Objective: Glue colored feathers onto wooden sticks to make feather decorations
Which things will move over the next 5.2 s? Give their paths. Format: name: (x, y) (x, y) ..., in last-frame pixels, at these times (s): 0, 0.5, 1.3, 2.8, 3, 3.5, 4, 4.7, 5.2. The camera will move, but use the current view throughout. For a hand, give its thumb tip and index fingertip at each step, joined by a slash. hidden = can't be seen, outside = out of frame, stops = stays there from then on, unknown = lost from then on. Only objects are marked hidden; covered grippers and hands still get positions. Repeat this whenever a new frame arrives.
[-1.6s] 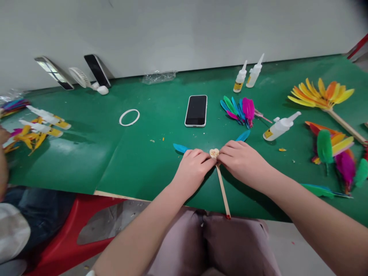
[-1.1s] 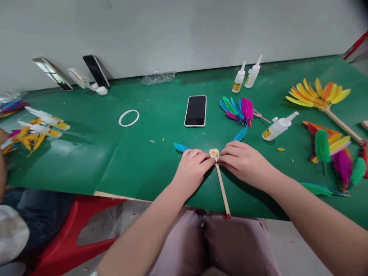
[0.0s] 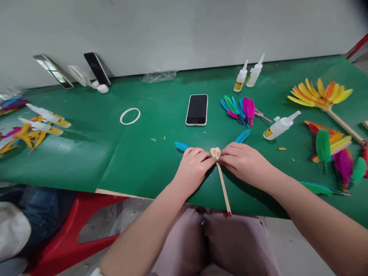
blue feather: (184, 147) (184, 148) (183, 148) (189, 153) stops
blue feather: (241, 138) (241, 139) (238, 139) (235, 140) (234, 140) (236, 140) stops
left hand: (210, 160)/(216, 160) (210, 161)/(216, 160) (211, 161)/(217, 160) (213, 174)/(217, 164) (212, 173)/(215, 164) (210, 170)/(214, 160) stops
right hand: (222, 160)/(221, 163) (221, 161)/(220, 163) (222, 164)/(219, 164) (227, 163)/(217, 161) (224, 165)/(216, 162) (225, 166)/(215, 163) (226, 166)/(214, 163) (231, 157)/(217, 154) (223, 159)/(221, 159)

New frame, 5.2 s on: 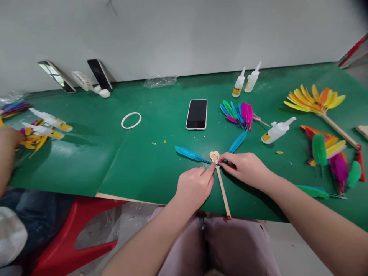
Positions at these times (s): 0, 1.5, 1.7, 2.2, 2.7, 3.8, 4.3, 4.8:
wooden stick with heart-shaped head: (221, 184) (221, 184) (221, 185) (222, 185) (221, 184) (219, 180) (222, 187) (252, 223)
blue feather: (190, 155) (191, 155) (191, 155) (190, 156) (191, 155) (183, 164) (173, 154) (183, 158)
blue feather: (237, 143) (241, 146) (242, 147) (240, 145) (238, 144) (242, 157) (246, 147) hidden
left hand: (210, 174)/(215, 164) (212, 174)/(215, 164) (212, 174)/(215, 163) (209, 173)/(214, 162) (211, 173)/(214, 163) (196, 174)/(201, 162) (215, 259)/(226, 247) (218, 248)/(230, 240)
right hand: (222, 163)/(221, 162) (220, 162)/(221, 164) (220, 162)/(221, 164) (222, 168)/(219, 167) (220, 168)/(216, 168) (222, 199)/(229, 198) (230, 220)/(233, 218) outside/(249, 263)

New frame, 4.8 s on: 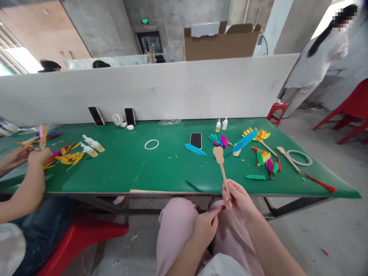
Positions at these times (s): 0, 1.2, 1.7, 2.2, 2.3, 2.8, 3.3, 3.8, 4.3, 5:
wooden stick with heart-shaped head: (224, 175) (215, 177) stops
blue feather: (197, 150) (197, 162) (197, 162) (200, 166) (200, 167) (196, 164) (193, 163) (192, 164) (196, 163) (196, 164)
blue feather: (244, 142) (222, 160) (211, 158) stops
white glue bottle with yellow label: (237, 151) (237, 151) (238, 148) (215, 154) (211, 156) (209, 158) (208, 158) (218, 147) (216, 157) (216, 156)
left hand: (215, 217)/(221, 211) (214, 211)/(221, 206) (208, 165)/(209, 163) (205, 168)/(205, 164) (205, 168)/(205, 164) (204, 165)/(205, 166) (202, 162)/(203, 163) (197, 157)/(198, 156) (199, 158)/(200, 157) (200, 158)/(200, 158)
right hand: (227, 182)/(224, 189) (219, 184)/(217, 183) (238, 150)/(244, 147) (215, 153)/(214, 156) (210, 155)/(212, 159) (210, 158)/(213, 161) (210, 159)/(213, 161) (215, 147)/(215, 141) (210, 158)/(211, 150) (210, 155)/(211, 150)

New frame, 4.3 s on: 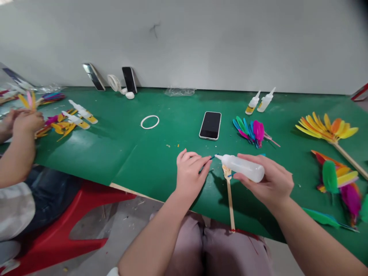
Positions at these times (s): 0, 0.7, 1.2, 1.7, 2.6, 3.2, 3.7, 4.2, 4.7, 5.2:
blue feather: (203, 166) (202, 168) (202, 169) (203, 169) (202, 168) (206, 171) stops
white glue bottle with yellow label: (243, 167) (243, 164) (243, 163) (242, 163) (258, 148) (258, 157) (253, 163) (255, 162) stops
left hand: (210, 162)/(212, 159) (212, 162)/(213, 162) (211, 162)/(212, 163) (212, 162)/(213, 163) (209, 161)/(212, 160) (214, 164)/(217, 162) stops
right hand: (232, 173)/(239, 160) (233, 167)/(239, 158) (234, 166)/(240, 157) (234, 166)/(239, 159) (248, 155)/(255, 141) (250, 158)/(248, 150) (242, 162)/(242, 157) (246, 161)/(245, 156) stops

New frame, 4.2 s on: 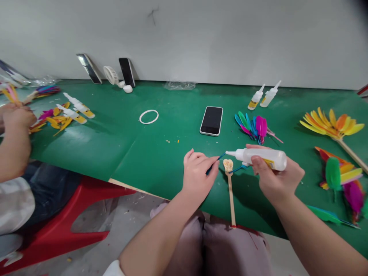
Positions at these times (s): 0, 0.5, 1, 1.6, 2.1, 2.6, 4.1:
white glue bottle with yellow label: (260, 158) (261, 158) (262, 158) (264, 158) (264, 160) (257, 166) (253, 136)
right hand: (250, 157)/(248, 152) (251, 156)/(248, 151) (251, 156)/(249, 154) (253, 158)/(251, 152) (249, 159)/(250, 150) (241, 166)/(244, 156) (246, 141)/(248, 134)

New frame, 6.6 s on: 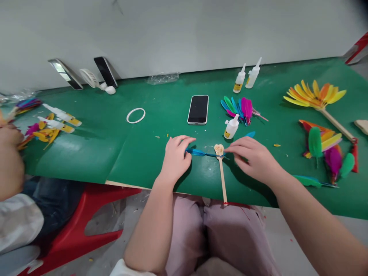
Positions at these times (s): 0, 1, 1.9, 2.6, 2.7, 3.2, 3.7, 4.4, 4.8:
blue feather: (196, 153) (196, 148) (198, 146) (200, 147) stops
left hand: (186, 151)/(195, 140) (195, 145)/(190, 133) (203, 147)/(204, 148) (196, 141)/(195, 138) (194, 130)/(193, 125) (210, 104)/(198, 95) (210, 106)/(194, 92) (210, 106)/(192, 87) (204, 106)/(198, 89)
right hand: (235, 155)/(224, 154) (226, 158)/(218, 159) (228, 156)/(218, 154) (226, 158)/(218, 160) stops

